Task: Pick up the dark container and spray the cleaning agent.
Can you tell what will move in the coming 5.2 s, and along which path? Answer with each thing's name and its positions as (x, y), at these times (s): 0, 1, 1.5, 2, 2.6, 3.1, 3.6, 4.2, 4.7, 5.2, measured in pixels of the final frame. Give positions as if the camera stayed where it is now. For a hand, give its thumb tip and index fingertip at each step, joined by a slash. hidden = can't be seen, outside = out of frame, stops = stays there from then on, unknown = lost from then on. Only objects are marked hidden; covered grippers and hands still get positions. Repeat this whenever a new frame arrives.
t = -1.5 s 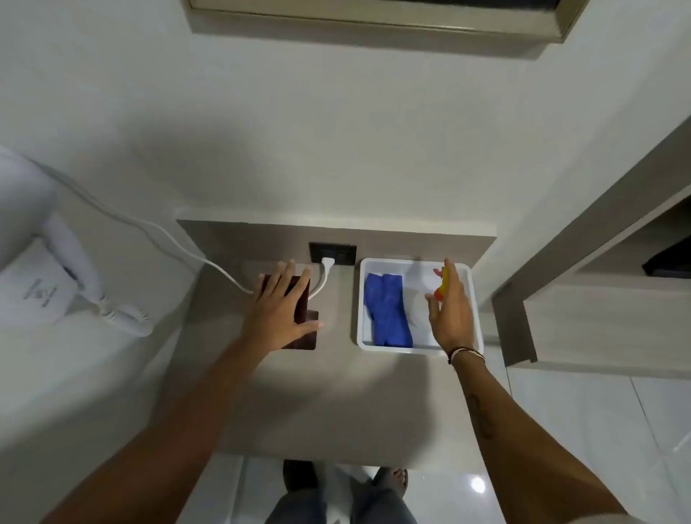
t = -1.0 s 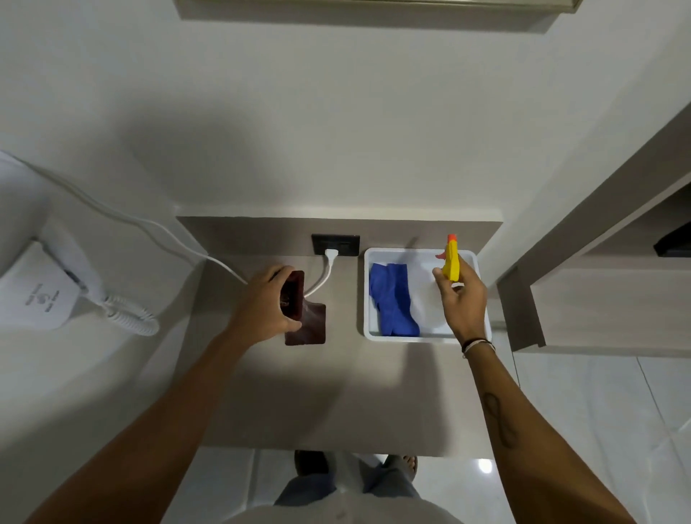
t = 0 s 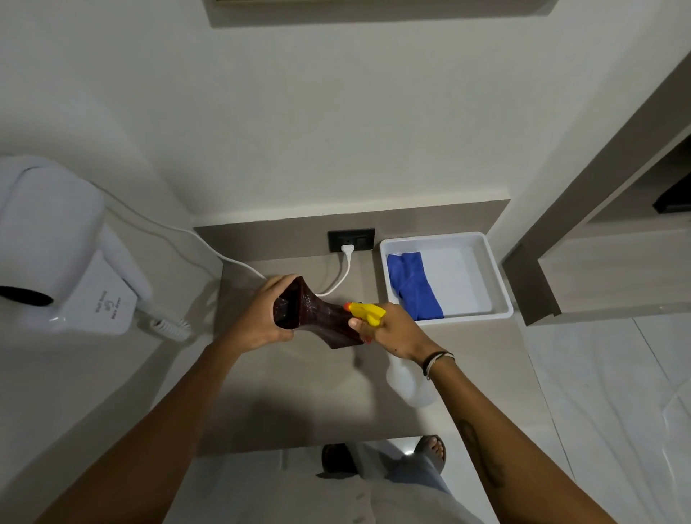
dark red vase-shaped container: (318, 314) (319, 326) (322, 329) (319, 320) (322, 313) (319, 321) (327, 324) (318, 324) (319, 330) (327, 332)
white spray bottle with yellow trigger head: (399, 359) (389, 364) (414, 376) (394, 371) (413, 373) (390, 372) (412, 378) (394, 379) (392, 372) (438, 341)
left hand: (292, 338)/(296, 278) (315, 301)/(301, 294) (293, 355)/(287, 291) (311, 307)/(292, 304) (296, 347)/(285, 287) (314, 310)/(299, 300) (301, 348)/(292, 283) (321, 298)/(289, 307) (321, 300)/(291, 306) (332, 312)/(304, 312)
right hand: (351, 319)/(348, 305) (337, 329)/(343, 329) (365, 343)/(377, 345) (341, 337)/(342, 323) (367, 336)/(378, 338) (339, 335)/(343, 326) (365, 346)/(372, 341) (343, 346)/(349, 338) (343, 339)/(353, 337) (407, 308)/(417, 311)

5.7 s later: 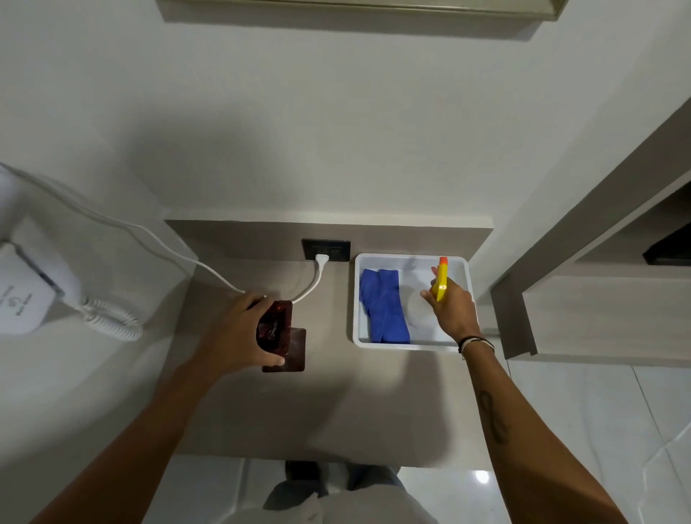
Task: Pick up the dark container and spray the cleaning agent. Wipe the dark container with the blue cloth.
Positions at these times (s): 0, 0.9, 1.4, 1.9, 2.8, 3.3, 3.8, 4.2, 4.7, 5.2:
dark red vase-shaped container: (284, 336) (285, 335) (263, 337) (238, 345) (269, 351) (275, 352) (263, 352) (253, 351) (277, 357) (273, 357)
blue cloth: (383, 307) (372, 291) (349, 326) (240, 357) (214, 355) (238, 358) (297, 388) (272, 352) (236, 360) (227, 361)
left hand: (287, 366)/(276, 303) (284, 359)/(272, 300) (253, 364)/(251, 304) (237, 372)/(249, 318) (235, 374)/(236, 326) (234, 374)/(241, 319) (246, 333)/(240, 295) (229, 379)/(232, 328) (237, 379)/(241, 327) (229, 379)/(232, 330)
right hand: (422, 292)/(433, 283) (368, 307)/(376, 276) (374, 335)/(379, 303) (269, 378)/(273, 330) (239, 390)/(234, 331) (258, 387)/(262, 335) (318, 378)/(315, 348) (282, 372)/(293, 335) (254, 387)/(262, 334) (248, 394)/(252, 338)

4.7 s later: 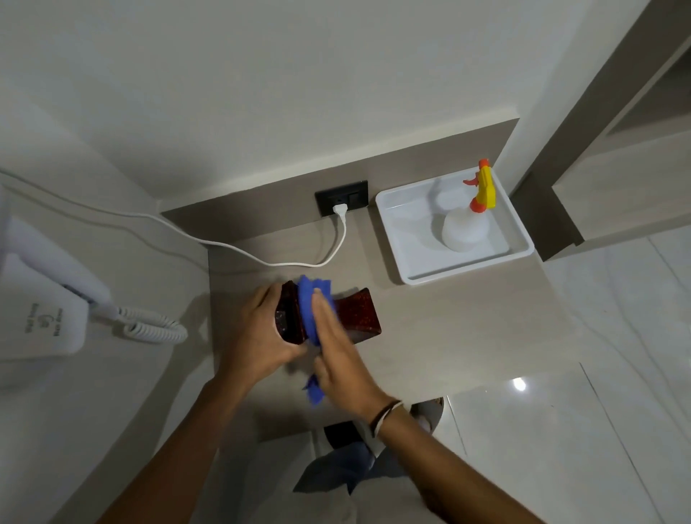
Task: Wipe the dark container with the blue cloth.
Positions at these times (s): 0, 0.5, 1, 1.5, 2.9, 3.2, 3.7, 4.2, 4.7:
dark red vase-shaped container: (340, 313) (335, 315) (323, 313) (313, 309) (321, 313) (318, 307) (343, 306) (318, 303) (317, 304)
blue cloth: (311, 321) (300, 325) (375, 339) (345, 298) (374, 331) (366, 316) (307, 308) (339, 303) (357, 302)
left hand: (308, 347)/(291, 295) (299, 350)/(282, 300) (306, 305)/(275, 262) (296, 343)/(282, 293) (307, 305)/(271, 258) (298, 349)/(278, 274) (292, 342)/(282, 287) (305, 340)/(294, 277) (297, 337)/(282, 271)
right hand: (326, 351)/(318, 293) (323, 359)/(310, 300) (382, 327)/(374, 298) (355, 322)/(359, 275) (382, 322)/(373, 293) (375, 310)/(370, 276) (333, 343)/(320, 283) (351, 331)/(343, 288) (375, 332)/(367, 290)

